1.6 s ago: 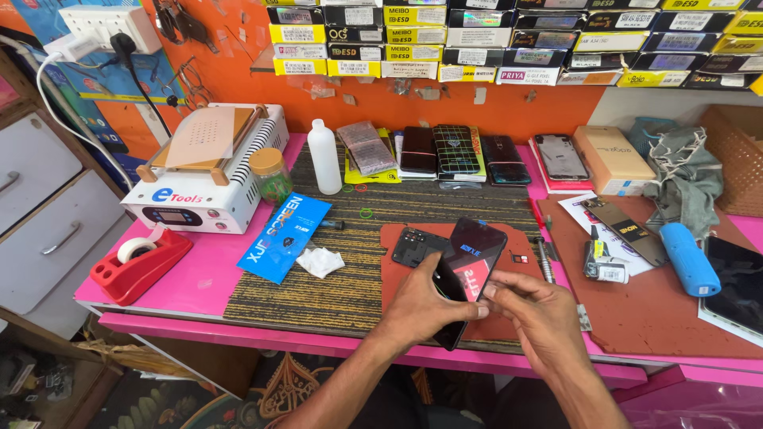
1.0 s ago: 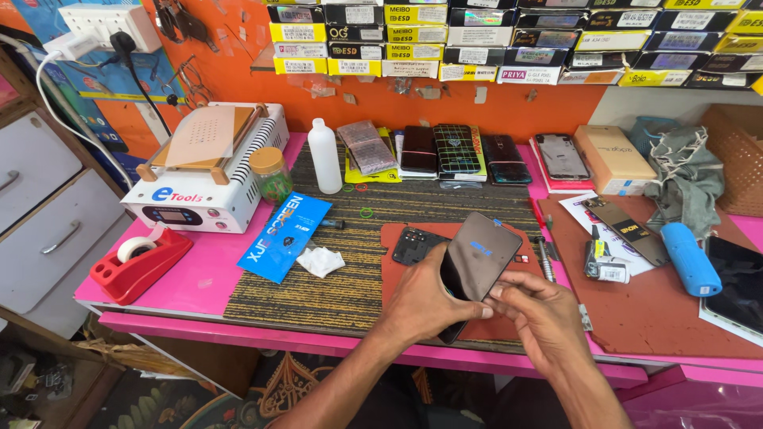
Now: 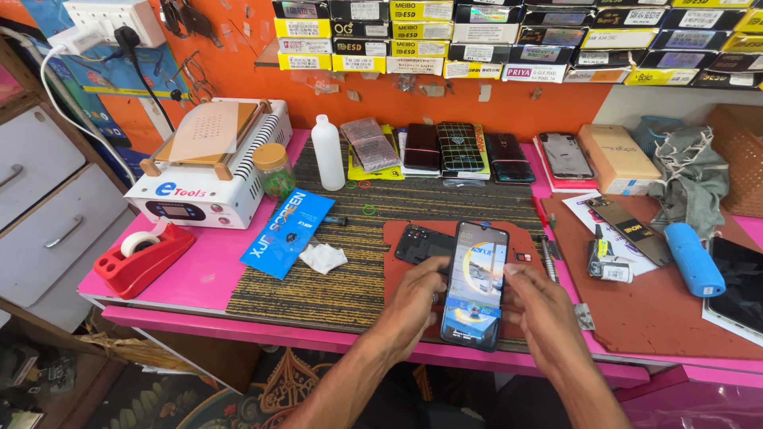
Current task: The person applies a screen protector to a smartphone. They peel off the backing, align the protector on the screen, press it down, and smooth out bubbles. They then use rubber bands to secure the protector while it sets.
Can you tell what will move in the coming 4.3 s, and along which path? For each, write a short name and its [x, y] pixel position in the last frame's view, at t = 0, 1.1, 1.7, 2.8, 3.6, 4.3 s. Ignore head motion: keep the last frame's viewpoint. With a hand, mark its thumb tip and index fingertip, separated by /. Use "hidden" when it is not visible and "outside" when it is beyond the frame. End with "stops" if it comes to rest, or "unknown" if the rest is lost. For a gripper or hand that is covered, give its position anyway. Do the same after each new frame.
smartphone: [475, 286] [450, 315] [463, 316] [477, 336] [473, 340] [508, 304]
left hand: [440, 285]/[461, 265] [444, 266]/[477, 286] [466, 315]/[459, 239] [487, 356]/[492, 269] [475, 353]/[493, 300] [467, 309]/[493, 290]
right hand: [514, 272]/[500, 271] [487, 301]/[481, 286] [481, 292]/[483, 277] [518, 253]/[516, 245] [561, 250]/[566, 240] [487, 318]/[495, 298]

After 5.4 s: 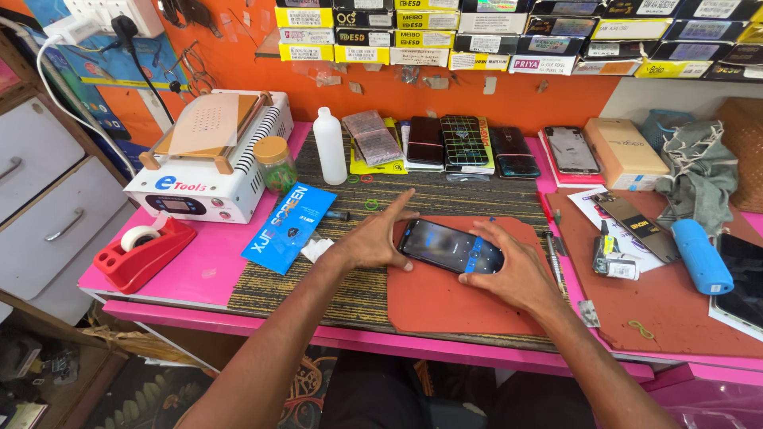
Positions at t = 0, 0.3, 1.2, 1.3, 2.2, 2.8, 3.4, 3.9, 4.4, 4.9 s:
smartphone: [451, 247] [449, 248] [446, 244] [448, 246] [445, 255] [444, 254] [445, 235] [476, 229] [482, 248] [478, 268]
dark phone back cover: hidden hidden hidden hidden [447, 239] [445, 243] hidden hidden [488, 233] [483, 257]
left hand: [408, 274]/[407, 186] [406, 270]/[402, 185] [406, 258]/[422, 192] [406, 259]/[426, 206] [421, 241]/[424, 228] [436, 246]/[439, 234] [423, 222]/[422, 204] [464, 225]/[461, 193] [470, 248]/[467, 240] [462, 265]/[465, 252]
right hand: [463, 282]/[477, 220] [460, 283]/[473, 219] [462, 284]/[469, 224] [464, 286]/[469, 226] [469, 254]/[467, 238] [453, 251]/[453, 236] [468, 235]/[469, 219] [494, 219]/[507, 194] [487, 250]/[493, 228] [486, 266]/[486, 249]

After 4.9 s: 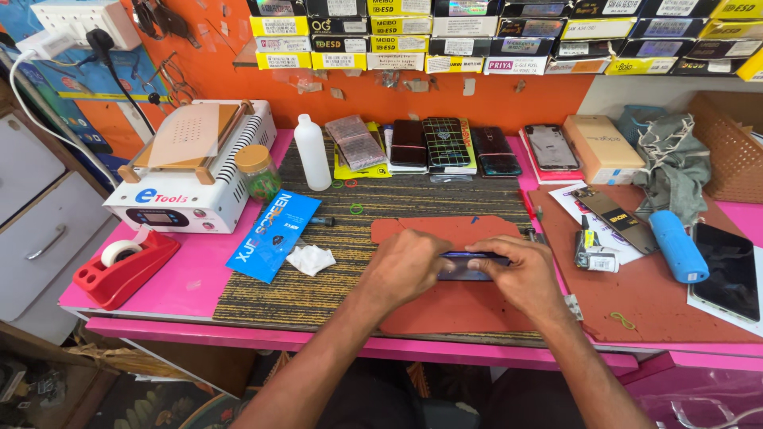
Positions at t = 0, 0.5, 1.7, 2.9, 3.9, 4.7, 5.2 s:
smartphone: [463, 266] [440, 259] [468, 242] [471, 240] [480, 272] [449, 262] [466, 277]
dark phone back cover: [463, 255] [438, 253] hidden hidden hidden hidden [470, 265]
left hand: [446, 264]/[449, 251] [434, 261]/[432, 238] [462, 249]/[455, 211] [477, 254]/[444, 202] [473, 287]/[498, 250] [450, 282]/[483, 219] [443, 269]/[452, 254]
right hand: [470, 264]/[470, 247] [452, 256]/[452, 242] [478, 234]/[490, 212] [460, 245]/[472, 214] [497, 271]/[497, 246] [502, 270]/[500, 243] [502, 286]/[500, 262]

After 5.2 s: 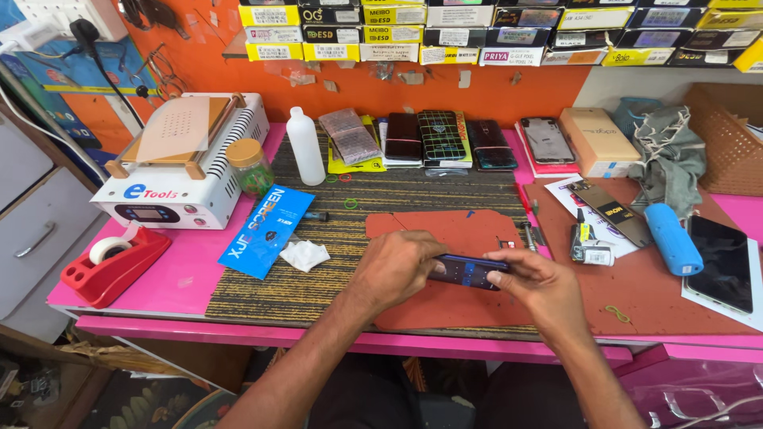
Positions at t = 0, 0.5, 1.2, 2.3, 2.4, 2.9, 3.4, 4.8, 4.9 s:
smartphone: [459, 272] [458, 274] [435, 264] [449, 270] [451, 262] [463, 248] [465, 262] [458, 263] [456, 259]
left hand: [436, 264]/[445, 249] [439, 271]/[443, 256] [480, 308]/[477, 241] [469, 332]/[440, 240] [474, 324]/[415, 238] [451, 272]/[444, 246] [441, 270]/[443, 261] [441, 281]/[426, 246] [440, 282]/[420, 240]
right hand: [495, 280]/[493, 257] [492, 281]/[494, 263] [490, 290]/[489, 271] [487, 294]/[495, 269] [489, 292]/[501, 266] [509, 284]/[518, 264] [484, 294]/[503, 258] [494, 302]/[506, 258] [491, 304]/[495, 266]

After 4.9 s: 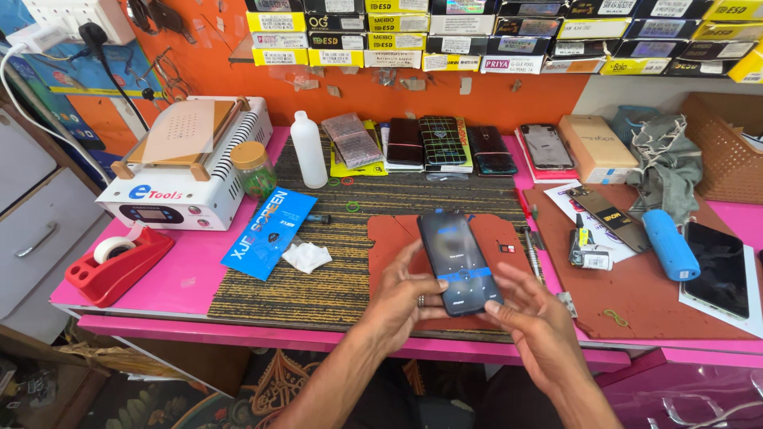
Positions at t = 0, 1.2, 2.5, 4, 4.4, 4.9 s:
smartphone: [458, 262] [477, 290] [450, 281] [454, 298] [459, 280] [464, 257]
left hand: [442, 285]/[422, 244] [431, 284]/[454, 275] [452, 260]/[410, 229] [478, 304]/[429, 228] [482, 307]/[426, 200] [471, 294]/[431, 203]
right hand: [492, 307]/[496, 270] [486, 302]/[494, 274] [453, 310]/[472, 270] [480, 287]/[465, 267] [473, 274]/[477, 239] [473, 271]/[482, 233]

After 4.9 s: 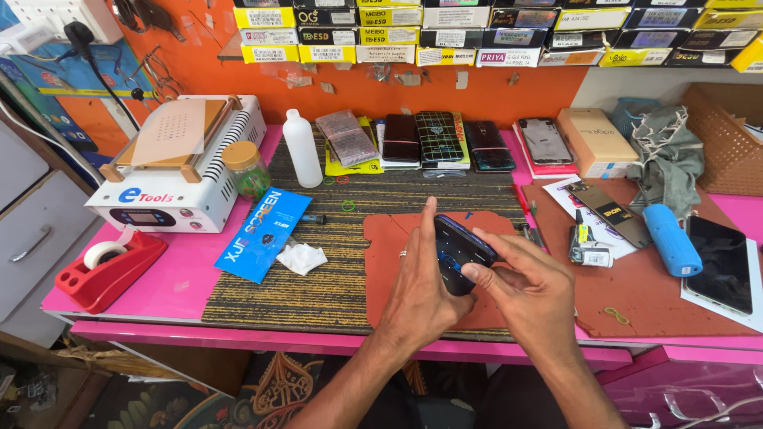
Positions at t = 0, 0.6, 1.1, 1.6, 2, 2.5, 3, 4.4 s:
smartphone: [459, 254] [460, 255] [463, 256] [456, 263] [469, 283] [470, 273] [451, 271] [465, 261]
left hand: [467, 291]/[424, 200] [465, 293]/[429, 199] [463, 299]/[433, 200] [456, 285]/[475, 237] [474, 304]/[485, 275] [459, 293]/[482, 236] [465, 302]/[487, 239] [462, 290]/[492, 222]
right hand: [468, 269]/[477, 229] [463, 274]/[471, 232] [464, 267]/[468, 227] [482, 240]/[477, 221] [495, 276]/[491, 259] [506, 276]/[496, 237] [505, 284]/[505, 247] [526, 255]/[518, 229]

